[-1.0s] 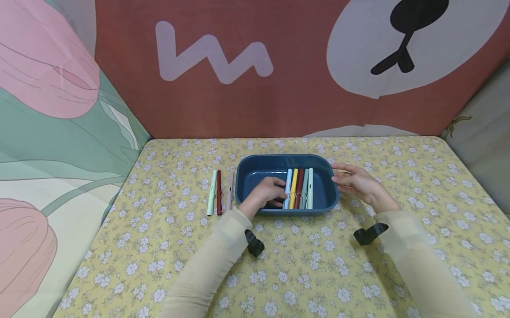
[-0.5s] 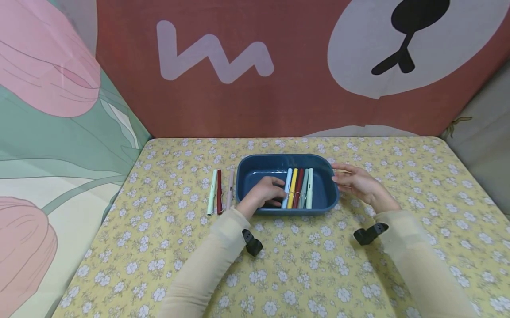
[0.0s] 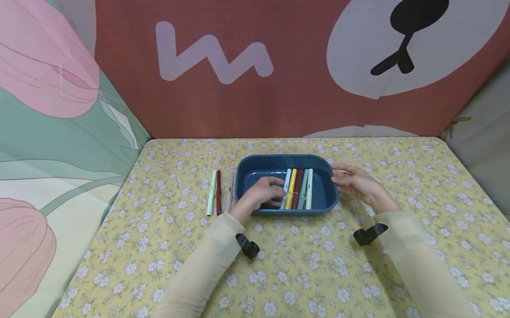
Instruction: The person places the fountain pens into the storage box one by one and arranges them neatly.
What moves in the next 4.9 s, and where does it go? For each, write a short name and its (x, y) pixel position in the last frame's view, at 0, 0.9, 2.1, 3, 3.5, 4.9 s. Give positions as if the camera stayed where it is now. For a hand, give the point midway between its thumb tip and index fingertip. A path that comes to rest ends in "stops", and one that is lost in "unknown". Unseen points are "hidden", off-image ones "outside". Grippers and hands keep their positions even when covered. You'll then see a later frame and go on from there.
left hand: (288, 188) (258, 167) (211, 179) (211, 189) stops

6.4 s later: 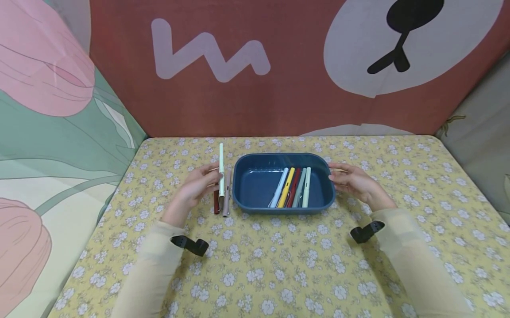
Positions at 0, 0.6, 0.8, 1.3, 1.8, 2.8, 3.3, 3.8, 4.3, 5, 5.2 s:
pale mint green fountain pen: (222, 170) (242, 169) (249, 170) (264, 175) (270, 180) (270, 185) (274, 186) stops
left hand: (221, 169) (244, 168) (252, 168) (268, 174) (273, 179) (274, 185) (277, 187) stops

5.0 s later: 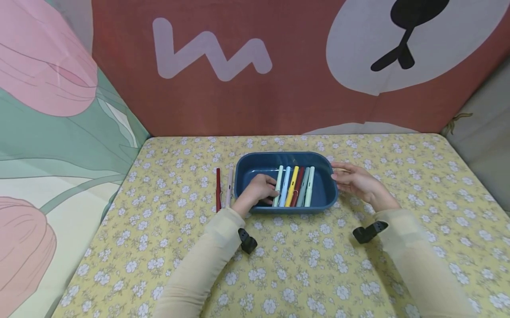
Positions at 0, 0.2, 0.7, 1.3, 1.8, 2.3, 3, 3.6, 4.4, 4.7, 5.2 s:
left hand: (280, 189) (280, 189) (280, 189) (280, 180) (266, 165) (245, 160) (223, 162) (216, 173) (220, 183) stops

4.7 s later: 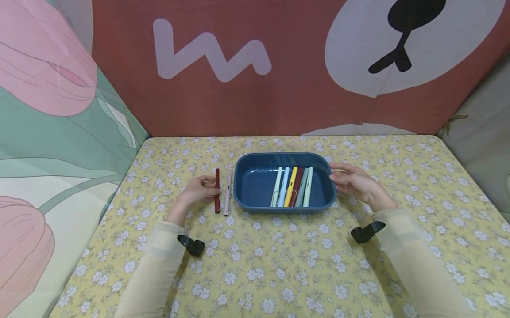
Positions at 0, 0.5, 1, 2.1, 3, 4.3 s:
dark red fountain pen: (218, 191) (218, 191) (219, 190) (214, 179) (224, 163) (257, 168)
left hand: (220, 185) (221, 186) (221, 186) (216, 175) (224, 161) (259, 165)

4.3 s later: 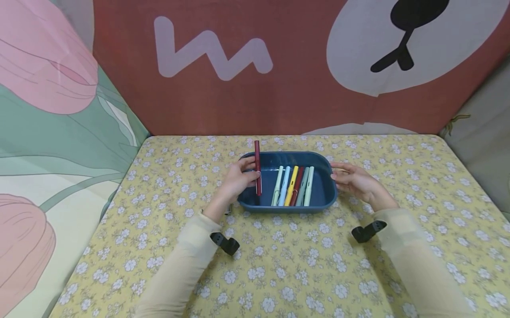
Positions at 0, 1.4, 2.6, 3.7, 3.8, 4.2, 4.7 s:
dark red fountain pen: (258, 168) (269, 183) stops
left hand: (260, 164) (272, 184) (275, 186) (274, 187) (273, 186) (274, 176) (260, 165)

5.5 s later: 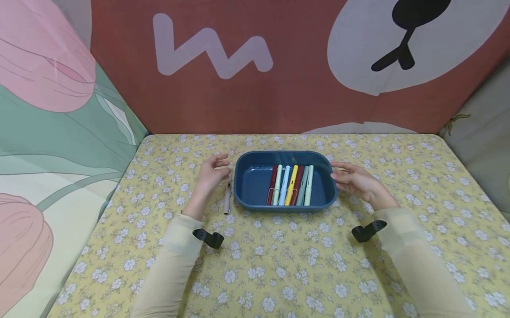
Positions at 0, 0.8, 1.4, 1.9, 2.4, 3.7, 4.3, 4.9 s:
pale pinkish-lilac fountain pen: (227, 194) (227, 194) (227, 193) (227, 192) (227, 191) (222, 188) (216, 179) (221, 175)
left hand: (231, 162) (225, 180) (230, 184) (231, 183) (232, 183) (224, 177) (217, 167) (221, 163)

